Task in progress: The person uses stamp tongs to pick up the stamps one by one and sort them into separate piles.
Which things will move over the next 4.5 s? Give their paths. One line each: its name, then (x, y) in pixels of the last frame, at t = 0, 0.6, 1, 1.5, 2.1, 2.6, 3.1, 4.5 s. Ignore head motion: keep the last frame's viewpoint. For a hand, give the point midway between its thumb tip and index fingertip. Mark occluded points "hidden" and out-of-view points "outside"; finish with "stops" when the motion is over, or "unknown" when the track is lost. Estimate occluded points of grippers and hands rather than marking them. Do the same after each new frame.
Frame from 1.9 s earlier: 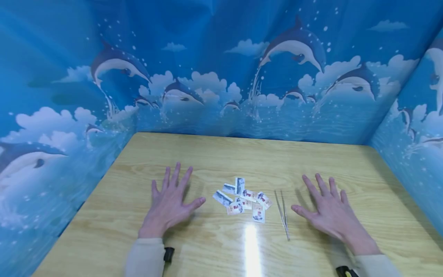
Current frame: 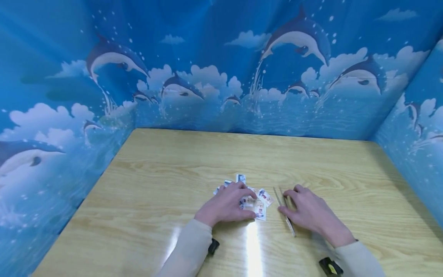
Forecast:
metal stamp tongs: (285, 212) (286, 198) (288, 199) (288, 209) (283, 210) (283, 211) (287, 207) (316, 173)
white and orange picture stamp: (260, 212) (260, 212) (260, 212) (260, 212) (260, 212) (260, 211) (263, 205) (296, 163)
right hand: (281, 203) (285, 201) (287, 201) (284, 212) (279, 213) (279, 213) (284, 210) (316, 173)

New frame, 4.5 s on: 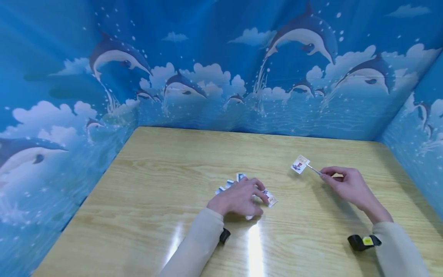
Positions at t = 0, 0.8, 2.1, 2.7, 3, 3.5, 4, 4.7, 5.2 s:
metal stamp tongs: (320, 174) (324, 173) (313, 187) (299, 194) (292, 196) (288, 196) (286, 198) (290, 197) (301, 193)
white and orange picture stamp: (269, 199) (269, 199) (269, 199) (269, 199) (269, 199) (269, 199) (269, 199) (271, 198) (280, 191)
left hand: (265, 210) (262, 210) (262, 211) (261, 211) (262, 211) (262, 210) (262, 211) (261, 205) (248, 198)
right hand: (321, 174) (322, 173) (311, 189) (297, 194) (290, 197) (286, 198) (285, 199) (288, 198) (298, 193)

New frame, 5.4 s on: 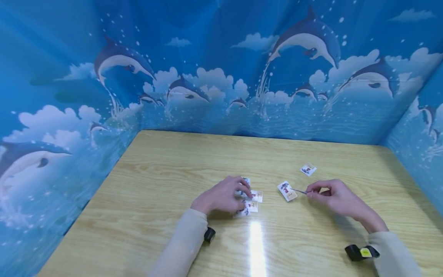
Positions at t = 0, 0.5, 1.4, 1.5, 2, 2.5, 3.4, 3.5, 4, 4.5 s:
metal stamp tongs: (309, 194) (315, 188) (324, 178) (324, 177) (321, 178) (321, 175) (295, 192) (292, 194) (285, 197) (281, 197)
white and orange picture stamp: (287, 192) (295, 183) (305, 171) stops
right hand: (306, 194) (315, 188) (321, 178) (321, 177) (318, 177) (319, 176) (294, 193) (292, 195) (283, 198) (278, 199)

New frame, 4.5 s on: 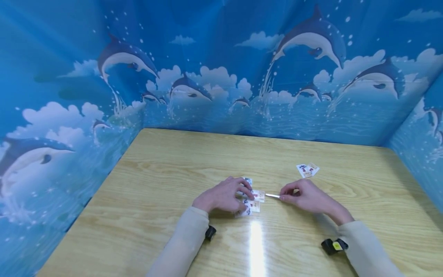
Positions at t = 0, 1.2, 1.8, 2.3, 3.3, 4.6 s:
metal stamp tongs: (283, 198) (288, 194) (305, 187) (313, 186) (328, 182) (330, 187)
white and orange picture stamp: (258, 196) (264, 192) (281, 181) (289, 177) (306, 172) (308, 174)
left hand: (249, 206) (249, 201) (239, 218) (245, 215) stops
right hand: (280, 199) (286, 196) (303, 188) (311, 185) (327, 183) (330, 188)

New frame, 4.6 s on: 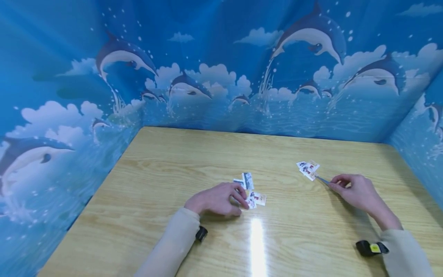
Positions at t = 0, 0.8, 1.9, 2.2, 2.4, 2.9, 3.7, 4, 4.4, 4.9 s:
metal stamp tongs: (330, 184) (320, 188) (277, 201) (273, 203) (271, 203) (271, 204) (277, 199) (284, 197) (298, 191) (313, 183)
white and orange picture stamp: (250, 201) (250, 201) (250, 201) (250, 201) (250, 201) (251, 201) (253, 200) (258, 195) (272, 186) (288, 175)
left hand: (244, 212) (244, 212) (241, 216) (241, 216) (241, 216) (241, 216) (243, 210) (241, 203) (245, 201) (252, 209)
right hand: (330, 185) (319, 189) (278, 205) (273, 206) (271, 207) (271, 207) (276, 203) (283, 198) (297, 192) (313, 183)

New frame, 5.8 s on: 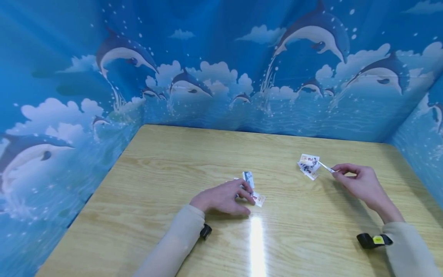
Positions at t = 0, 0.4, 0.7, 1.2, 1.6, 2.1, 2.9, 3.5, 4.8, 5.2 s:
metal stamp tongs: (332, 171) (333, 171) (332, 171) (331, 170) (330, 175) (308, 188) (290, 199) (284, 199) (290, 199) (302, 190)
white and orange picture stamp: (257, 199) (257, 199) (257, 199) (257, 199) (257, 199) (257, 199) (257, 199) (257, 199) (265, 196) (276, 184)
left hand: (252, 210) (252, 211) (252, 211) (252, 211) (252, 211) (251, 212) (249, 213) (249, 213) (255, 209) (260, 204)
right hand: (333, 171) (333, 170) (331, 170) (329, 169) (327, 175) (308, 189) (290, 200) (283, 201) (290, 201) (302, 192)

